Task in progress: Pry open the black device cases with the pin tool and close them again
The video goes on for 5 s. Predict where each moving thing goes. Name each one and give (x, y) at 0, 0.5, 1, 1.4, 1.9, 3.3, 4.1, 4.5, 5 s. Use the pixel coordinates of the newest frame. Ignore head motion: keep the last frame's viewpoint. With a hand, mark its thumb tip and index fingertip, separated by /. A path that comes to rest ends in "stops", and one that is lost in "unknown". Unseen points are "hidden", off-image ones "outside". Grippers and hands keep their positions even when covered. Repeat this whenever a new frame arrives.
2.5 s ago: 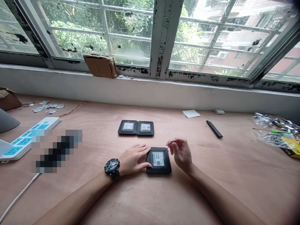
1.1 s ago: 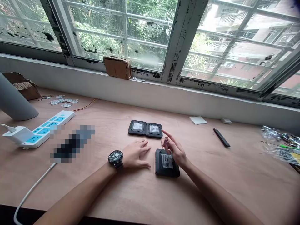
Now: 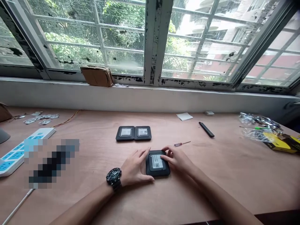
black device case: (157, 163) (157, 165) (157, 164) (156, 166) (140, 168) (145, 163) (156, 166) stops
black case lid with label: (158, 162) (158, 163) (158, 162) (161, 161) (168, 150) (167, 161) (183, 156) (160, 160) (152, 164)
left hand: (154, 183)/(152, 147) (154, 182)/(152, 147) (152, 181)/(149, 145) (152, 182)/(147, 145) (138, 187)/(132, 154) (135, 179)/(137, 148) (146, 181)/(148, 148) (139, 174)/(143, 148) (138, 177)/(143, 149)
right hand: (162, 156)/(162, 152) (152, 160)/(160, 152) (152, 159)/(162, 154) (158, 157)/(166, 152) (176, 151)/(174, 152) (178, 174)/(173, 147) (188, 157)/(186, 138) (156, 174)/(151, 146) (147, 183)/(141, 154)

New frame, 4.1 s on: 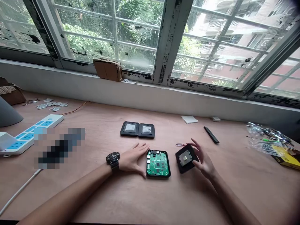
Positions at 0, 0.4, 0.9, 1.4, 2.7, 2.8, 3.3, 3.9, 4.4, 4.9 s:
black case lid with label: (186, 158) (163, 159) (154, 162) (154, 163) (155, 165) (155, 165) (155, 164) (158, 161) stops
left hand: (146, 178)/(151, 146) (140, 170)/(146, 146) (139, 173)/(145, 146) (139, 172)/(145, 146) (139, 173)/(145, 147) (139, 173)/(145, 146) (139, 172)/(145, 146) (147, 178)/(159, 175) (147, 177)/(161, 174) (145, 176)/(160, 174)
right hand: (191, 160)/(191, 140) (158, 172)/(155, 144) (147, 180)/(144, 151) (146, 181)/(143, 151) (150, 184)/(145, 152) (151, 184)/(146, 152) (150, 179)/(147, 151) (161, 179)/(161, 153) (160, 178)/(159, 154) (161, 178)/(160, 155)

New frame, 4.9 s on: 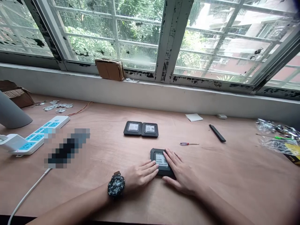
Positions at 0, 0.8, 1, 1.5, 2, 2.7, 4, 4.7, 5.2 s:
black device case: (162, 162) (165, 163) (166, 164) (165, 164) (165, 164) (165, 164) (147, 161) (117, 130) (125, 128)
black device case: (150, 129) (150, 129) (150, 129) (150, 129) (150, 129) (150, 129) (150, 129) (150, 129) (157, 130)
black device case: (133, 128) (133, 128) (133, 128) (133, 128) (133, 128) (133, 128) (133, 128) (133, 128) (141, 128)
red-handled pin tool: (188, 144) (188, 136) (177, 145) (177, 147) (175, 146) (161, 147) (181, 147) stops
left hand: (150, 175)/(164, 174) (160, 176)/(156, 155) (157, 172)/(156, 152) (151, 165)/(151, 152) (146, 157)/(149, 152) (145, 157)/(149, 153) (160, 177)/(164, 162) (120, 132)/(118, 124) (132, 132)/(129, 122)
right hand: (165, 177)/(164, 154) (185, 138)/(184, 136) (182, 140)/(180, 138) (174, 146)/(177, 144) (180, 140)/(179, 141) (162, 145)/(160, 143) (178, 148)/(177, 147) stops

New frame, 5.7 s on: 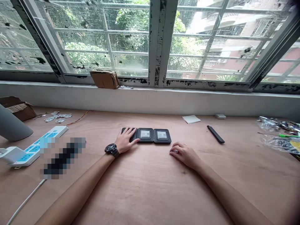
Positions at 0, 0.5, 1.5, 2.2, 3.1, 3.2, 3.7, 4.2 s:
black device case: (162, 136) (164, 137) (156, 175) (160, 171) stops
red-handled pin tool: (176, 151) (183, 144) (179, 145) (171, 153) (165, 155) (164, 153) (148, 155) (146, 155)
left hand: (140, 140)/(137, 129) (165, 145)/(160, 133) (145, 180)/(149, 157) (154, 185)/(155, 162) (147, 175)/(149, 156) (146, 174)/(148, 156) (139, 162)/(142, 156) (140, 163)/(142, 158)
right hand: (172, 152)/(171, 152) (178, 143)/(178, 143) (176, 145)/(176, 145) (181, 147)/(178, 146) (169, 151)/(165, 150) (171, 148)/(166, 145) (157, 151)/(152, 147) (155, 147)/(150, 148)

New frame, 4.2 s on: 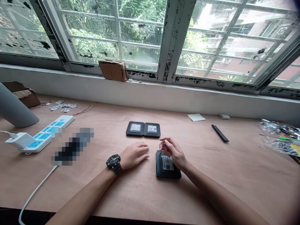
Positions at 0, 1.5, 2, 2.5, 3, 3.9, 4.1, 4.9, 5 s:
black device case: (168, 164) (169, 164) (167, 163) (167, 164) (167, 165) (148, 160) (153, 160) stops
red-handled pin tool: (163, 148) (199, 152) stops
black case lid with label: hidden (169, 162) (167, 161) (167, 162) (171, 161) (177, 162) stops
left hand: (149, 156)/(151, 151) (165, 183)/(166, 147) (161, 180)/(162, 143) (160, 182)/(161, 143) (160, 186)/(159, 143) (147, 176)/(146, 144) (152, 176)/(150, 142) (142, 176)/(144, 144) (141, 174)/(145, 142)
right hand: (166, 141)/(161, 142) (170, 155)/(174, 152) (161, 157)/(170, 151) (162, 159)/(172, 153) (168, 158)/(174, 154) (190, 162)/(186, 163) (191, 163)/(185, 160) (188, 180)/(183, 149) (187, 181)/(181, 149)

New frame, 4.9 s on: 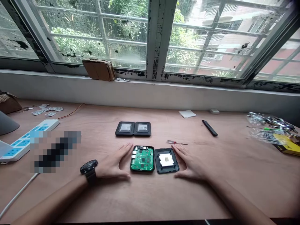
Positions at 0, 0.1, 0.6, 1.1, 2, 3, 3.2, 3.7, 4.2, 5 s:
black device case: (142, 159) (142, 159) (142, 159) (153, 162) (154, 163) (157, 163) (156, 163) (157, 163) (156, 163) (153, 164)
black case lid with label: (166, 161) (167, 160) (188, 155) (150, 160) (151, 162) (156, 161) (156, 161) (156, 161) (156, 161) hidden
left hand: (130, 177)/(133, 143) (129, 174)/(134, 142) (141, 177)/(144, 144) (133, 156)/(136, 141) (133, 156)/(136, 142) (137, 160)/(140, 155) (146, 180)/(149, 170) (146, 178)/(150, 171) (146, 178)/(150, 171) (143, 176)/(146, 163)
right hand: (177, 176)/(173, 146) (176, 177)/(171, 146) (188, 155)/(187, 133) (144, 177)/(140, 146) (143, 180)/(142, 150) (158, 184)/(157, 148) (158, 182)/(159, 149) (157, 178)/(159, 150) (157, 178)/(159, 150) (168, 158)/(164, 149)

